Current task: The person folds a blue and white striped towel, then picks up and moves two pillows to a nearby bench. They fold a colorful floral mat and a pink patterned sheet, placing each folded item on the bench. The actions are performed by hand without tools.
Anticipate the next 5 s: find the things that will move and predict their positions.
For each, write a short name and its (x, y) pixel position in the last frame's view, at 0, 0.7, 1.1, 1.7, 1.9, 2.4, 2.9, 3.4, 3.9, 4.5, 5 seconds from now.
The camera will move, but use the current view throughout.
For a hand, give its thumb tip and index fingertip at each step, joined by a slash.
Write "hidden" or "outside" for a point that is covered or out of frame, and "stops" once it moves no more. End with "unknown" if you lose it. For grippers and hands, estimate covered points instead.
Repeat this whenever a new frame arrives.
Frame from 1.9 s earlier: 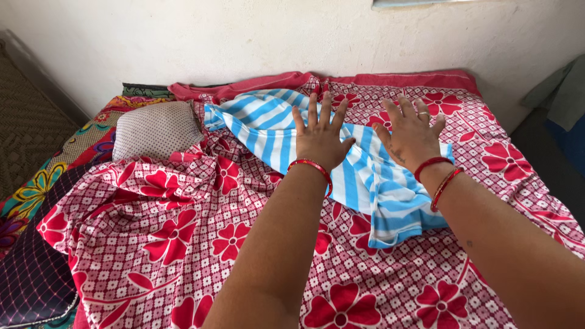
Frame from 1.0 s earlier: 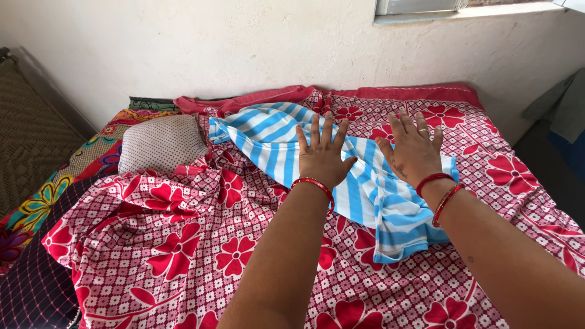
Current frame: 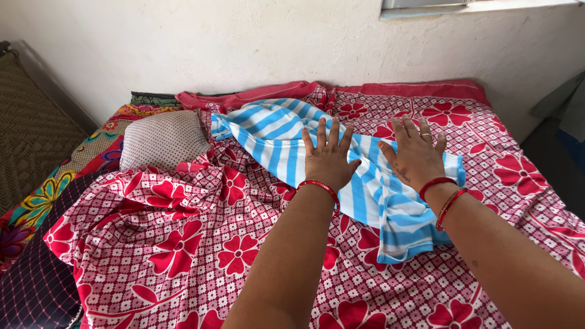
blue and white striped towel: (366, 181) (366, 181) (366, 181) (366, 181) (366, 181) (322, 164) (331, 166) (325, 168) (328, 164) (354, 141) (378, 147)
left hand: (362, 160)/(351, 126) (337, 173)/(329, 146) (323, 173)/(319, 154) (315, 173)/(314, 157) (317, 170)/(315, 154) (318, 167)/(320, 153) (319, 168)/(317, 167) (293, 164)/(261, 179) (295, 169)/(281, 164) (362, 155)/(328, 116) (397, 105)/(372, 83)
right hand: (380, 143)/(396, 120) (352, 157)/(364, 139) (338, 163)/(346, 150) (330, 166)/(334, 157) (327, 167)/(331, 158) (330, 166)/(334, 163) (349, 166)/(355, 164) (343, 179)/(358, 156) (351, 167)/(359, 162) (360, 117)/(363, 107) (387, 153)/(412, 111)

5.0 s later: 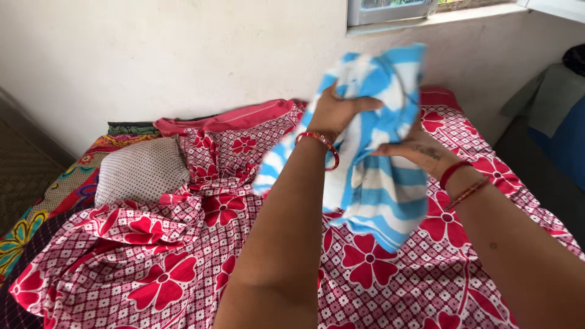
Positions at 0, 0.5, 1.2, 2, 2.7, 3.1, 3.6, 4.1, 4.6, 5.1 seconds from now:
blue and white striped towel: (366, 146) (408, 184) (578, 198) outside outside outside outside outside outside outside
left hand: (380, 102)/(353, 83) (402, 94)/(377, 84) (555, 111)/(528, 113) outside outside outside outside outside outside outside
right hand: (376, 153)/(396, 108) (424, 152)/(437, 120) outside outside outside outside outside outside outside outside

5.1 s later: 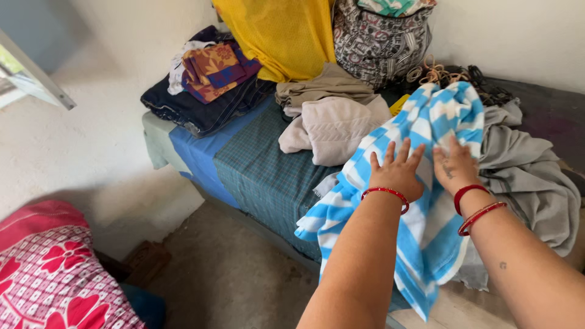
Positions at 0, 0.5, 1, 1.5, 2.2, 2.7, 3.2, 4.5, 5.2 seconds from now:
left hand: (415, 184)/(422, 146) (417, 171)/(411, 131) (366, 177)/(355, 135) (229, 228)/(189, 190) outside outside outside unknown
right hand: (436, 151)/(453, 138) (426, 147)/(453, 124) (381, 152)/(404, 123) (236, 206)/(255, 162) outside outside outside unknown

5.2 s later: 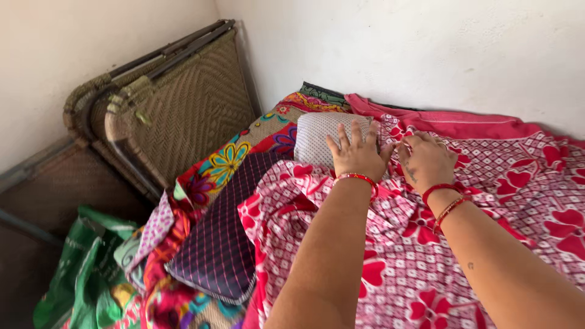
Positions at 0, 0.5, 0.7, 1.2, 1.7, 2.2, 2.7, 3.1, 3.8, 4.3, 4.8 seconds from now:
white polka-dot pillow: (327, 140) (327, 140) (327, 140) (327, 140) (334, 147) (338, 143) (354, 99) (390, 148) (513, 287) outside outside
left hand: (391, 144)/(372, 120) (353, 132)/(343, 118) (348, 127)/(339, 116) (338, 139)/(330, 129) (323, 137)/(300, 141) (326, 123)/(315, 128) (338, 61)/(321, 59) (361, 79)/(346, 84) (469, 122)/(440, 151) outside outside
right hand: (401, 148)/(406, 143) (366, 137)/(372, 140) (363, 135)/(370, 135) (357, 151)/(366, 148) (366, 147)/(384, 152) (370, 145)/(374, 149) (401, 95)/(405, 97) (451, 107)/(466, 117) outside outside unknown

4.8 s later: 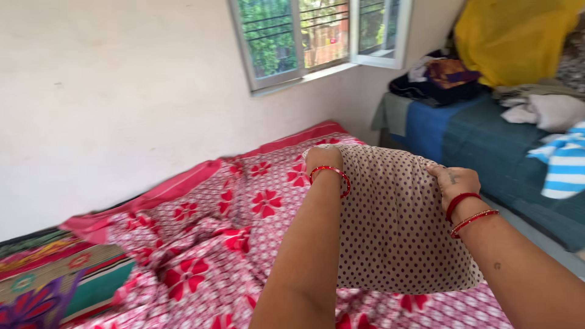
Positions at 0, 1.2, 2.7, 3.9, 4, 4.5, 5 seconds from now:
white polka-dot pillow: (395, 219) outside outside outside outside outside hidden
left hand: (328, 149)/(326, 156) (579, 95)/(558, 98) outside outside outside outside (494, 92)/(496, 58)
right hand: (429, 167)/(438, 173) outside outside outside outside outside (513, 73)/(513, 51)

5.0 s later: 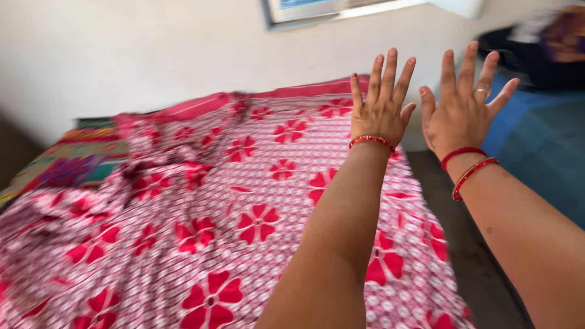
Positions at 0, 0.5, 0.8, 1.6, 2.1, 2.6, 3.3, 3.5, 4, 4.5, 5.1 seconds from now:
pink floral patterned sheet: (229, 219) (229, 219) (229, 219) (229, 219) (229, 219) (229, 219) (51, 233) (77, 228) (85, 223) (76, 209) (76, 209)
left hand: (413, 108)/(412, 59) (229, 136)/(199, 102) (141, 164)/(103, 133) (61, 173)/(29, 150) (26, 177)/outside (14, 210)/outside (45, 228)/(50, 223) (74, 225)/(80, 215) (81, 213)/(89, 211) (12, 238)/outside outside
right hand: (424, 89)/(448, 53) (227, 127)/(236, 95) (135, 153)/(146, 122) (49, 156)/(63, 134) (22, 172)/(29, 155) (18, 208)/(18, 195) (71, 218)/(66, 217) (100, 213)/(100, 214) (112, 205)/(115, 202) (54, 224)/(74, 222) (44, 220)/(74, 220)

